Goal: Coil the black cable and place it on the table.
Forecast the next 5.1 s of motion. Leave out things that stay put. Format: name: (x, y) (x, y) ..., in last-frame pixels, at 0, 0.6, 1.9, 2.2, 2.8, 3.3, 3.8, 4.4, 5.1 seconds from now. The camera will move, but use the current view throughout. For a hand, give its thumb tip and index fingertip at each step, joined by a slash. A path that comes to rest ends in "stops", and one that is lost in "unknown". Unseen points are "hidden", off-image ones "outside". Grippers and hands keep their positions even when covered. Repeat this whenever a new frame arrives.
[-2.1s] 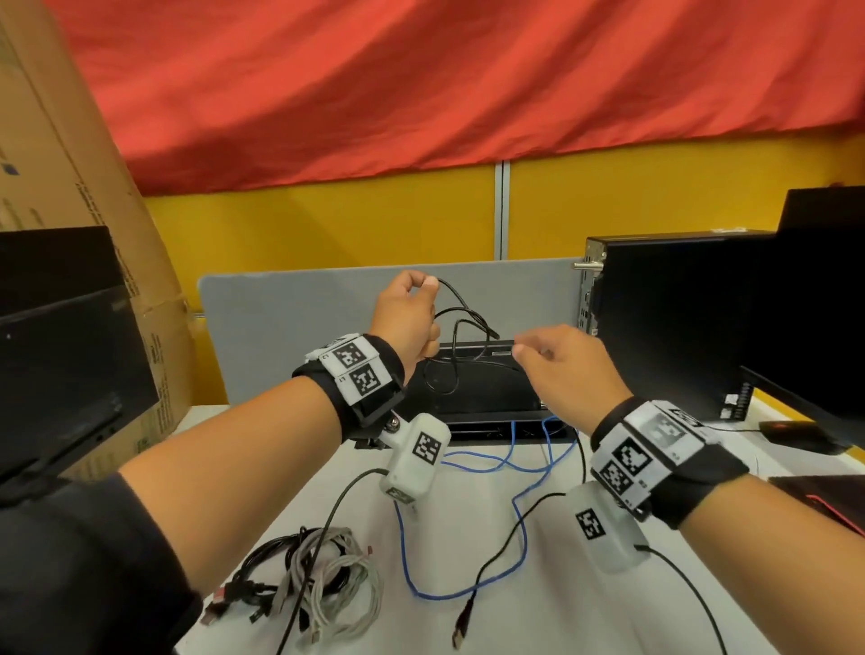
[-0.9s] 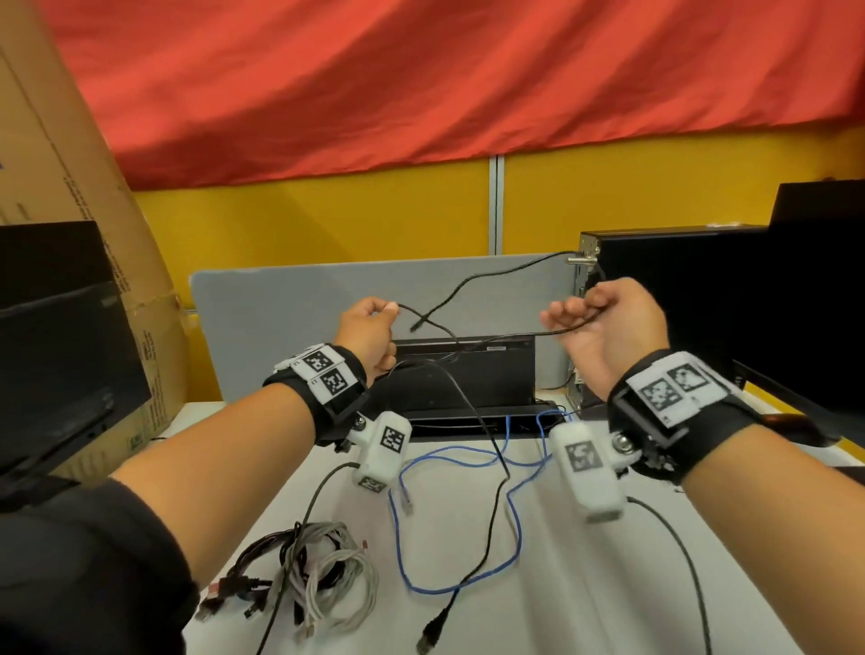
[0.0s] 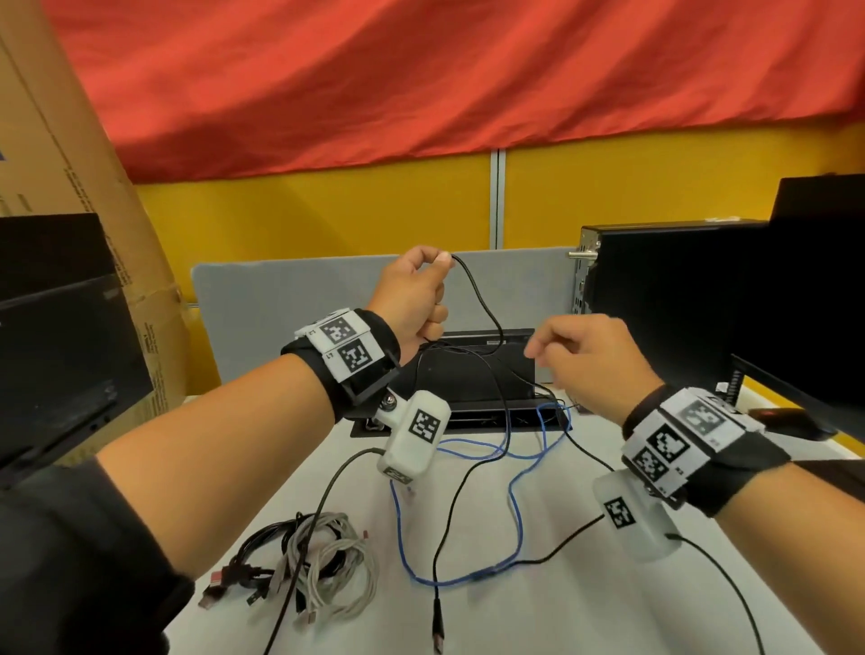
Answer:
black USB cable: (489, 359) (481, 337) (516, 279) (512, 266) (499, 273) (490, 311) (484, 322) (450, 359) (515, 335)
left hand: (444, 256)/(451, 267) (438, 287)/(437, 290) (512, 278)/(469, 237) (510, 262)/(464, 222) (374, 279)/(377, 257) (420, 271)/(416, 282) (409, 272)/(400, 293) (376, 271)/(375, 291) (447, 240)/(465, 268)
right hand: (552, 343)/(526, 353) (457, 348)/(450, 328) (500, 258)/(500, 268) (509, 241)/(511, 262) (610, 251)/(597, 267) (585, 315)/(573, 304) (583, 289)/(569, 310) (604, 398)/(611, 407) (512, 338)/(508, 356)

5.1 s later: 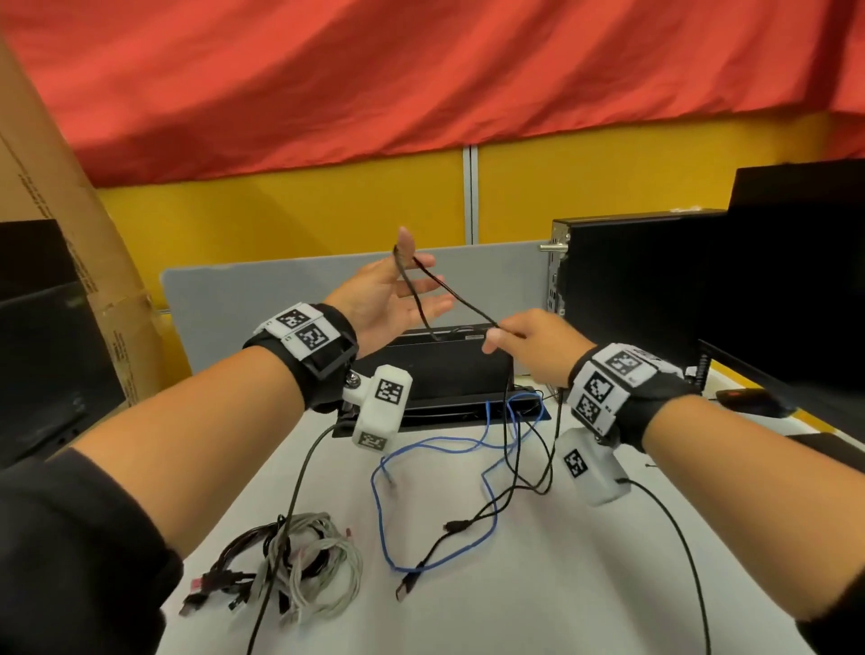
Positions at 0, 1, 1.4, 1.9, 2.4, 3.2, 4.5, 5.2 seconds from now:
black USB cable: (487, 328) (493, 331) (532, 211) (513, 304) (497, 276) (485, 296) (508, 334) (482, 401)
left hand: (415, 236)/(435, 264) (430, 251)/(417, 252) (420, 243)/(422, 270) (378, 269)/(381, 292) (475, 266)/(472, 293) (476, 282)/(472, 304) (373, 299)/(392, 296) (395, 353)/(393, 308)
right hand: (485, 331)/(482, 349) (531, 235)/(528, 245) (593, 187)/(594, 201) (646, 283)/(644, 295) (517, 268)/(523, 283) (488, 306)/(486, 292) (601, 367)/(588, 377) (515, 422)/(531, 455)

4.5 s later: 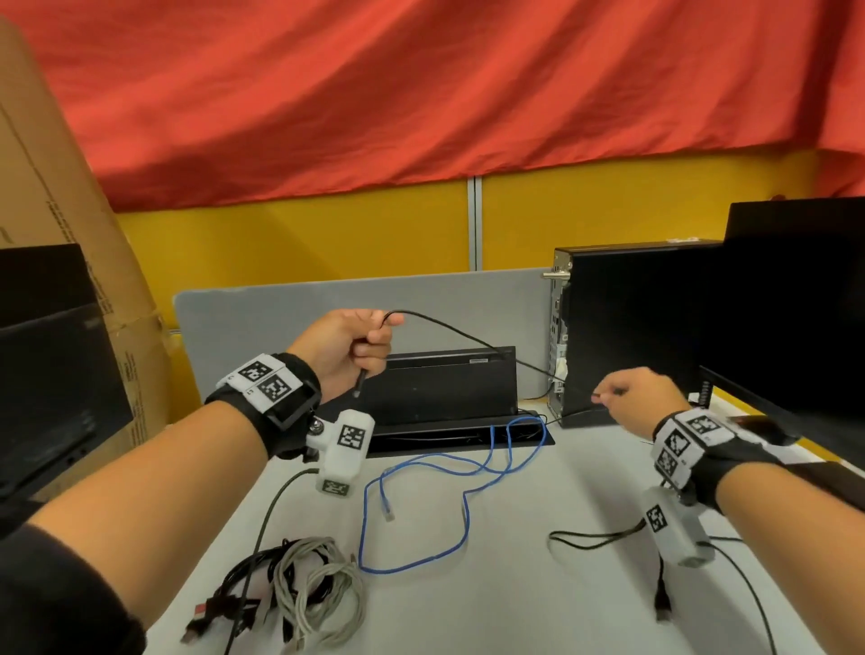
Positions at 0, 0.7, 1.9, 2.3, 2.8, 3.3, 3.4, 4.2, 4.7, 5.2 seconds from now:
black USB cable: (514, 359) (489, 426) (463, 465) (455, 477) (480, 490) (447, 490) (434, 490) (466, 515) (455, 504) (425, 512)
left hand: (383, 324)/(402, 321) (403, 377)/(401, 333) (445, 453)/(461, 412) (445, 456)/(449, 403) (463, 545)/(509, 520) (426, 452)/(446, 436) (403, 437)/(415, 421) (469, 502)/(504, 485) (433, 463)/(469, 447) (418, 460)/(408, 427)
right hand: (604, 393)/(592, 403) (523, 447)/(539, 480) (473, 484)/(486, 522) (477, 497)/(495, 539) (480, 441)/(492, 450) (487, 490)/(481, 521) (478, 511)/(470, 542) (495, 446)/(495, 466) (481, 509)/(448, 526) (465, 549)/(496, 589)

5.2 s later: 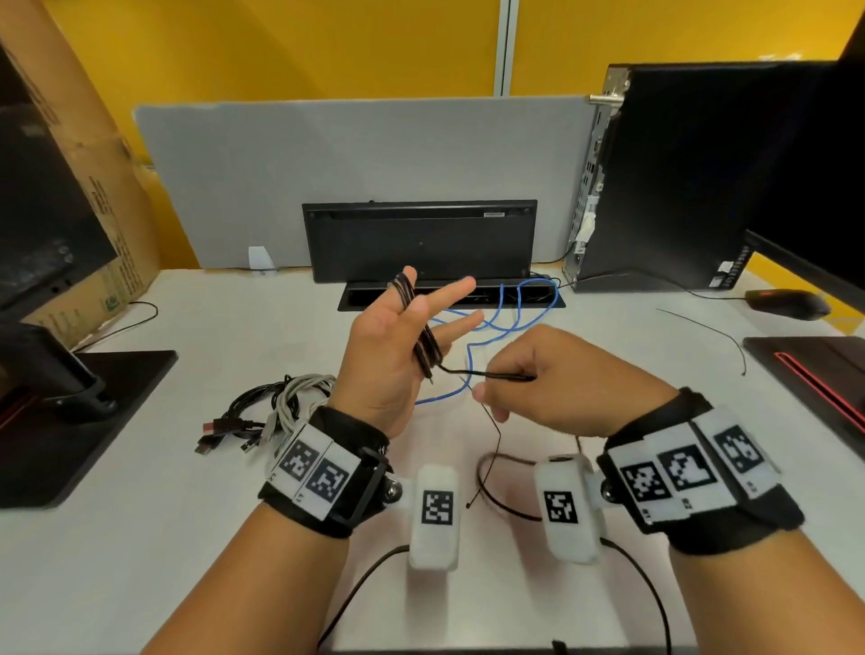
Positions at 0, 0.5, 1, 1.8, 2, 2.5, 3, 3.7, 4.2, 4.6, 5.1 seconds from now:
black USB cable: (430, 348) (465, 352) (460, 329) (478, 336) (485, 316) (499, 353) (523, 390) (529, 357) (522, 346) (531, 338) (525, 311)
left hand: (425, 295)/(414, 263) (468, 333)/(503, 349) (431, 289)/(466, 276) (473, 333)/(496, 315) (472, 306)/(509, 329) (469, 318)/(469, 364) (509, 332)/(481, 380) (531, 291)/(513, 338) (510, 295)/(508, 324) (510, 279)/(512, 311) (499, 267)/(500, 300)
right hand: (471, 385)/(501, 420) (501, 300)/(501, 306) (494, 346)/(480, 360) (525, 268)/(543, 309) (543, 231)/(534, 265) (541, 215)/(507, 202) (592, 271)/(575, 263) (550, 322)/(506, 309) (516, 329)/(543, 307) (529, 294)/(577, 338) (563, 265)/(547, 284)

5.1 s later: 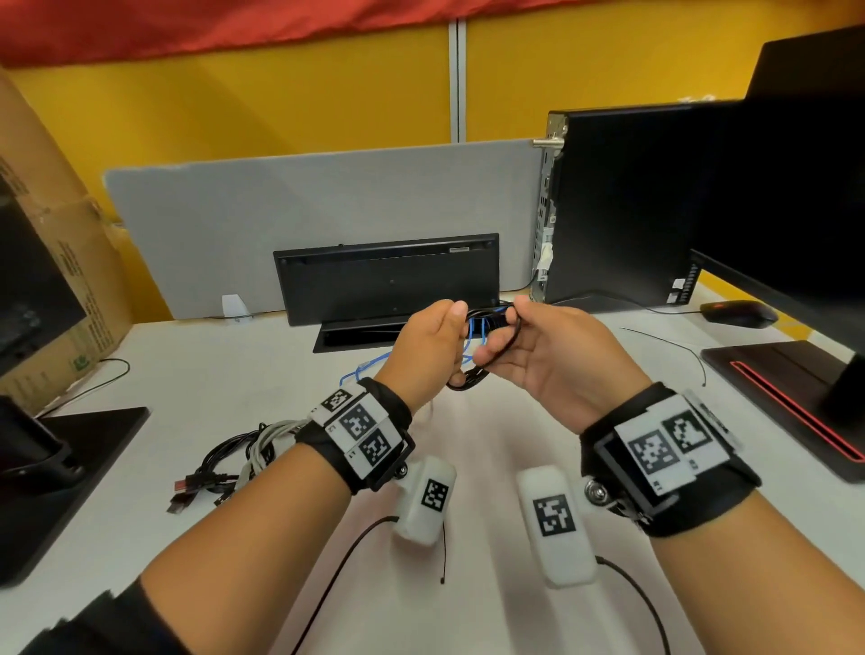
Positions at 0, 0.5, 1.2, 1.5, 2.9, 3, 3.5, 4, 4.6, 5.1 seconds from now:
black USB cable: (484, 344) (471, 321) (496, 328) (496, 318) (481, 316) (483, 317) (468, 313) (489, 308) (493, 303) (488, 325)
left hand: (458, 304)/(460, 336) (439, 285)/(443, 313) (454, 279)/(469, 307) (451, 270)/(470, 302) (445, 272)/(460, 301) (449, 273)/(464, 302) (427, 284)/(451, 303) (448, 284)/(466, 303) (449, 275)/(470, 295) (455, 330)/(489, 300)
right hand: (513, 299)/(500, 319) (525, 289)/(497, 287) (527, 305)/(508, 306) (509, 314)/(487, 303) (541, 300)/(515, 305) (547, 299)/(519, 304) (542, 312)/(532, 323) (529, 311)/(509, 313) (514, 304)/(494, 298) (503, 316)/(485, 289)

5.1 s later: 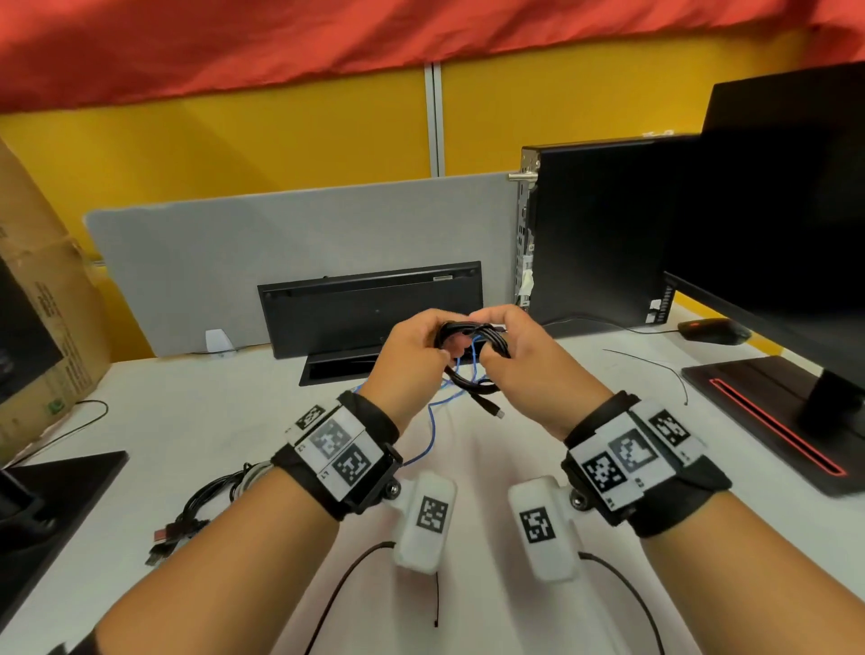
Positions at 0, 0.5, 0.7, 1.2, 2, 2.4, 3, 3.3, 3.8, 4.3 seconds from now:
black USB cable: (472, 357) (465, 355) (459, 352) (465, 353) (472, 348) (482, 356) (449, 330) (455, 328) (458, 330) (449, 339)
left hand: (439, 362)/(472, 332) (467, 318)/(468, 330) (456, 318)/(458, 328) (448, 314)/(455, 334) (447, 314)/(466, 332) (454, 326)/(471, 342) (411, 305)/(428, 321) (415, 314)/(430, 329) (428, 326)/(447, 332) (412, 324)/(433, 327)
right hand: (486, 348)/(467, 321) (500, 349)/(498, 366) (490, 341)/(483, 354) (515, 336)/(503, 333) (486, 334)/(471, 309) (481, 376)/(470, 315) (473, 349)/(474, 346) (488, 350)/(482, 359) (465, 348)/(484, 380) (462, 346)/(457, 343)

